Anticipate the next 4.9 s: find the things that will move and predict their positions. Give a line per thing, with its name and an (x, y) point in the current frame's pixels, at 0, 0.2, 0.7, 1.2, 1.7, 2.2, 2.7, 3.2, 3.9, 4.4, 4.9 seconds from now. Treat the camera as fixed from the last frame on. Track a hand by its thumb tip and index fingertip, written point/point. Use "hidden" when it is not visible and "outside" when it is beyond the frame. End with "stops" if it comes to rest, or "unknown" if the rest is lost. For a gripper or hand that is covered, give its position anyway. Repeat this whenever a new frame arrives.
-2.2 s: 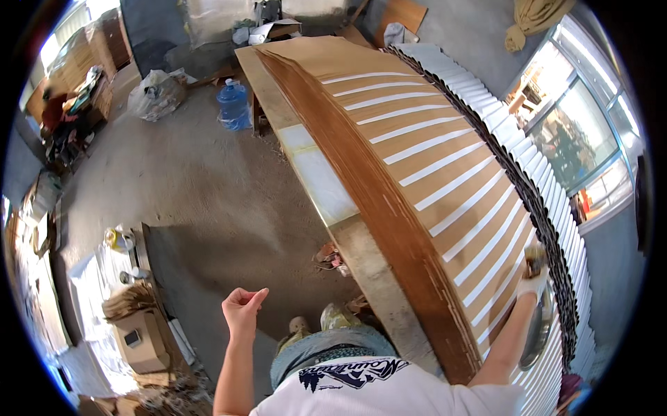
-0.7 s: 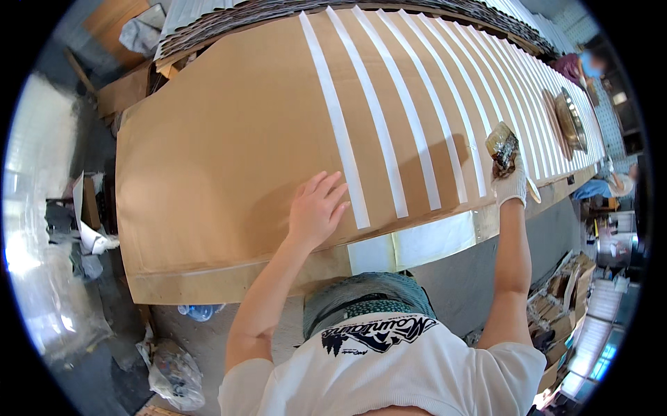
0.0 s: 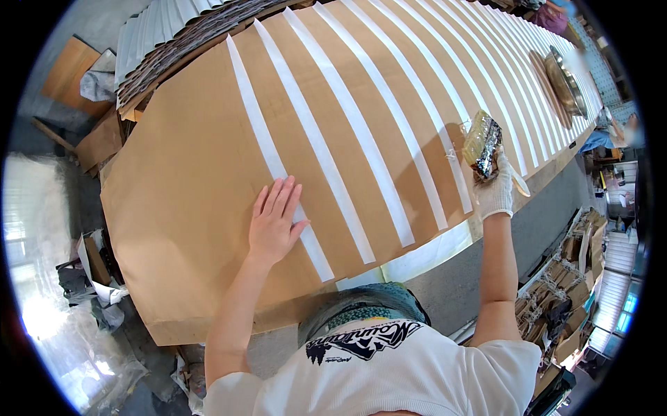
wide wooden-handled brush: (486, 151) (482, 149) (309, 147) (269, 133) (267, 144) (274, 144) (265, 118) (246, 84) (231, 53) (225, 39) (230, 40)
left hand: (301, 220)/(301, 187) (272, 207)/(264, 178) (251, 200)/(242, 178) (245, 196)/(227, 174) stops
right hand: (501, 149)/(495, 145) (491, 153)/(489, 147) (301, 157)/(310, 149) (258, 143)/(280, 132) (263, 163)/(286, 148) (275, 154)/(277, 139) (273, 129)/(291, 113) (255, 91)/(266, 74) (240, 55)/(243, 41) (234, 40)/(235, 29) (232, 48)/(232, 40)

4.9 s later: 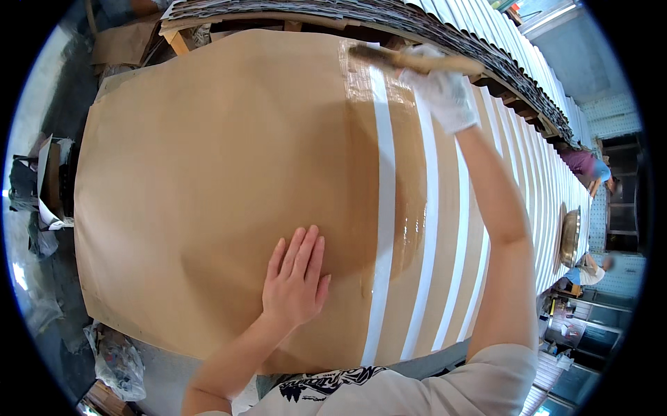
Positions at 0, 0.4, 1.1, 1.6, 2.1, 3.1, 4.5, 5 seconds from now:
wide wooden-handled brush: (401, 60) (395, 153) (381, 277) (371, 329) (373, 332) (361, 369) (386, 41) (411, 153)
left hand: (323, 278)/(319, 240) (322, 269)/(321, 235) (323, 256)/(325, 228) (325, 249)/(325, 220) (323, 248)/(324, 220) (324, 250)/(321, 219) (308, 274)/(309, 237) (304, 260)/(314, 228)
right hand: (397, 72)/(402, 62) (406, 159)/(400, 143) (401, 279)/(385, 264) (389, 332)/(380, 319) (384, 338)/(380, 321) (369, 368)/(368, 357) (394, 46)/(404, 35) (421, 153)/(417, 136)

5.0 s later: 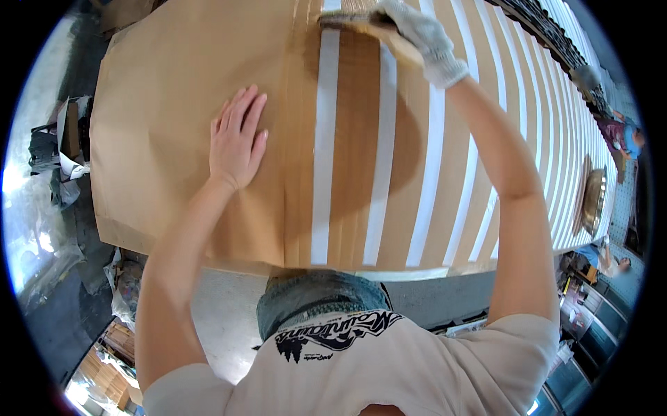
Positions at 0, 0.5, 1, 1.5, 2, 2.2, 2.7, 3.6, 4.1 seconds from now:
wide wooden-handled brush: (365, 24) (380, 262) (377, 268) (381, 274) (397, 17) outside outside outside outside
left hand: (260, 132)/(263, 95) (271, 115)/(271, 84) (273, 110)/(272, 80) (270, 118)/(269, 87) (261, 133)/(262, 96) (260, 141)/(260, 102) (261, 145)/(261, 105) (265, 146)/(264, 105) (267, 145)/(267, 104)
right hand: (376, 23)/(369, 7) (385, 261)/(376, 249) (381, 275)/(382, 254) (381, 277)/(381, 258) (403, 32)/(429, 18) outside outside outside outside

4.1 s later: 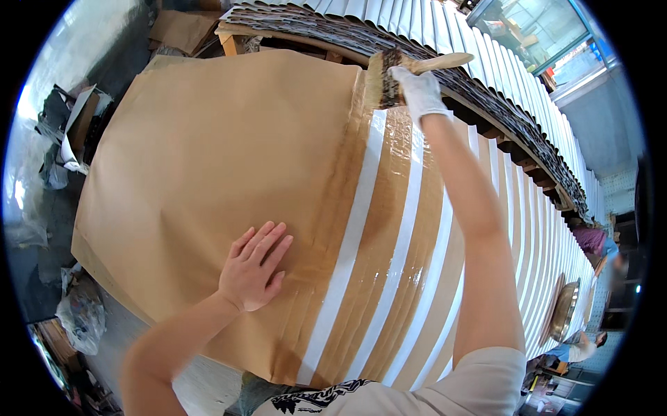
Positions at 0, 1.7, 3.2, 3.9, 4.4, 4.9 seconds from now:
wide wooden-handled brush: (394, 75) (366, 128) (367, 247) (341, 307) (392, 342) (311, 366)
left hand: (277, 275)/(288, 238) (277, 265)/(288, 232) (282, 251)/(292, 224) (283, 247)/(294, 223) (269, 270)/(277, 251) (272, 294)/(273, 271)
right hand: (394, 66)/(401, 73) (371, 127)/(380, 129) (360, 256)/(388, 253) (335, 315)/(372, 302) (386, 350)/(400, 332) (323, 371)/(314, 357)

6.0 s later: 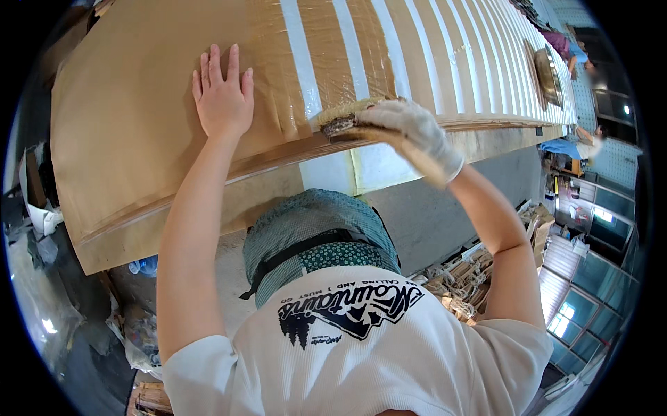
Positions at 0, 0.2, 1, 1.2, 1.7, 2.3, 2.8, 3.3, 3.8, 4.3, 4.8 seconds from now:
wide wooden-handled brush: (367, 127) (389, 78) (390, 118) (312, 100) (353, 122) (331, 45) (327, 28) (475, 207) (466, 280) (519, 222) (571, 148)
left hand: (247, 71)/(236, 46) (246, 70)/(235, 45) (251, 71)/(235, 47) (250, 72)/(234, 46) (244, 74)/(229, 49) (243, 89)/(233, 61) (235, 90)/(228, 62) (238, 88)/(232, 71) (457, 193)/(445, 198) (485, 178)/(481, 178) (496, 136)/(495, 139)
right hand: (373, 124)/(359, 109) (390, 86)/(380, 67) (388, 128)/(377, 108) (333, 118)/(311, 95) (356, 125)/(345, 107) (330, 46)/(339, 52) (341, 27)/(348, 33) (480, 211)/(471, 212) (468, 283)/(468, 281) (523, 226)/(521, 224) (577, 151)/(573, 147)

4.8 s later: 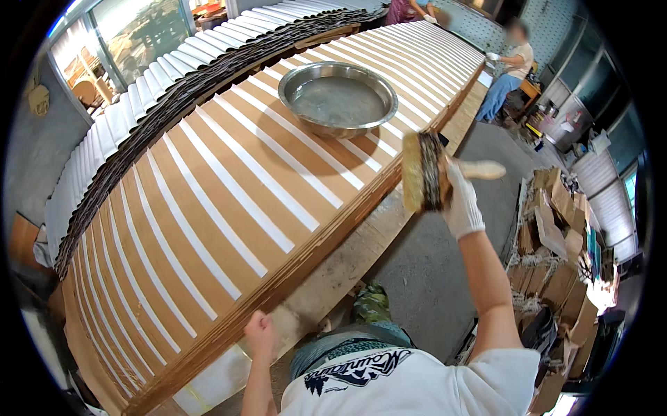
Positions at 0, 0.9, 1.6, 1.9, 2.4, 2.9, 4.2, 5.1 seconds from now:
wide wooden-handled brush: (434, 172) (355, 89) (237, 122) (141, 238) (113, 325) (100, 292) (126, 360) (122, 332)
left hand: (270, 318)/(265, 327) (346, 378)/(341, 382) outside/(336, 415) outside (195, 410)/(176, 403) (178, 397)/(168, 386) (179, 401)/(163, 385) (157, 400)/(143, 387)
right hand: (446, 162)/(438, 160) (356, 75)/(354, 77) (237, 108)/(240, 117) (132, 233)/(133, 228) (114, 324)/(113, 310) (102, 294)/(101, 281) (128, 361)/(122, 359) (128, 332)/(117, 328)

